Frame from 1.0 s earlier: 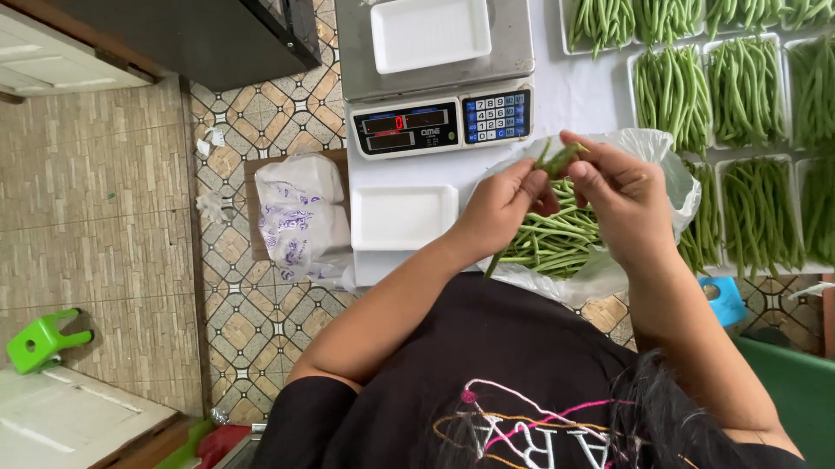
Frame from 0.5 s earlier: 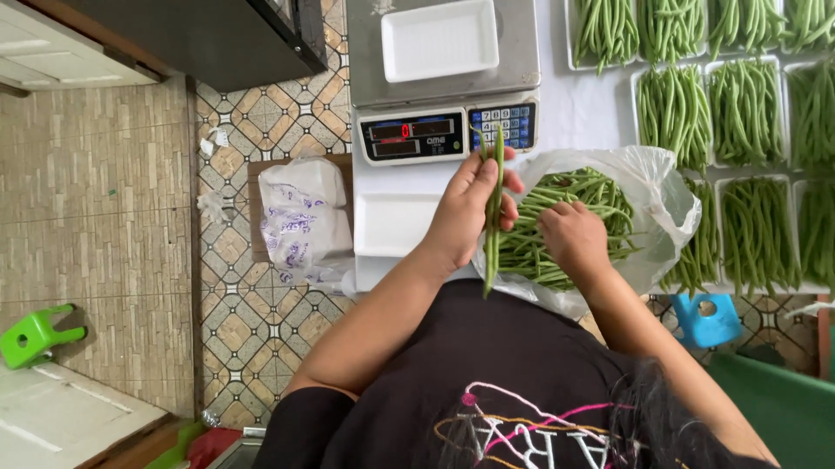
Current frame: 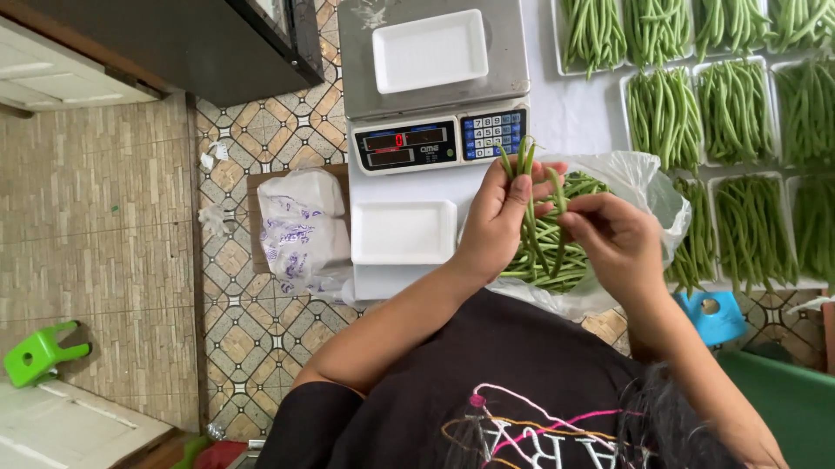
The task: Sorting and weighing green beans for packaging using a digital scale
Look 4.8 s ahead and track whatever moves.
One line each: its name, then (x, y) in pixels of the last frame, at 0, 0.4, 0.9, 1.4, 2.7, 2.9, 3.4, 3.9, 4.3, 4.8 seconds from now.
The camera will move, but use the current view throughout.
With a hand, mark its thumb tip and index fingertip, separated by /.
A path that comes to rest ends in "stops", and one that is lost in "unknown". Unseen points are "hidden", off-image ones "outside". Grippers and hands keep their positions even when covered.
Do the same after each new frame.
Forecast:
bunch of green beans: (526, 198) (488, 206) (476, 222) (513, 236) (409, 140) (398, 110) (423, 49) (417, 61) (416, 68) (410, 72)
left hand: (524, 176)/(538, 167) (476, 159)/(492, 150) (469, 179)/(487, 166) (521, 192)/(535, 195) (392, 137)/(398, 124) (373, 111)/(382, 90) (335, 59)/(321, 45) (397, 70)/(400, 40) (363, 66)/(363, 48) (354, 73)/(357, 49)
right hand: (564, 215)/(564, 208) (557, 229)/(557, 220) (563, 215)/(562, 211) (608, 226)/(613, 221) (444, 171)/(447, 166) (434, 124)/(428, 110) (443, 54)/(445, 48) (440, 64)/(437, 61) (444, 63)/(438, 60) (438, 69)/(433, 66)

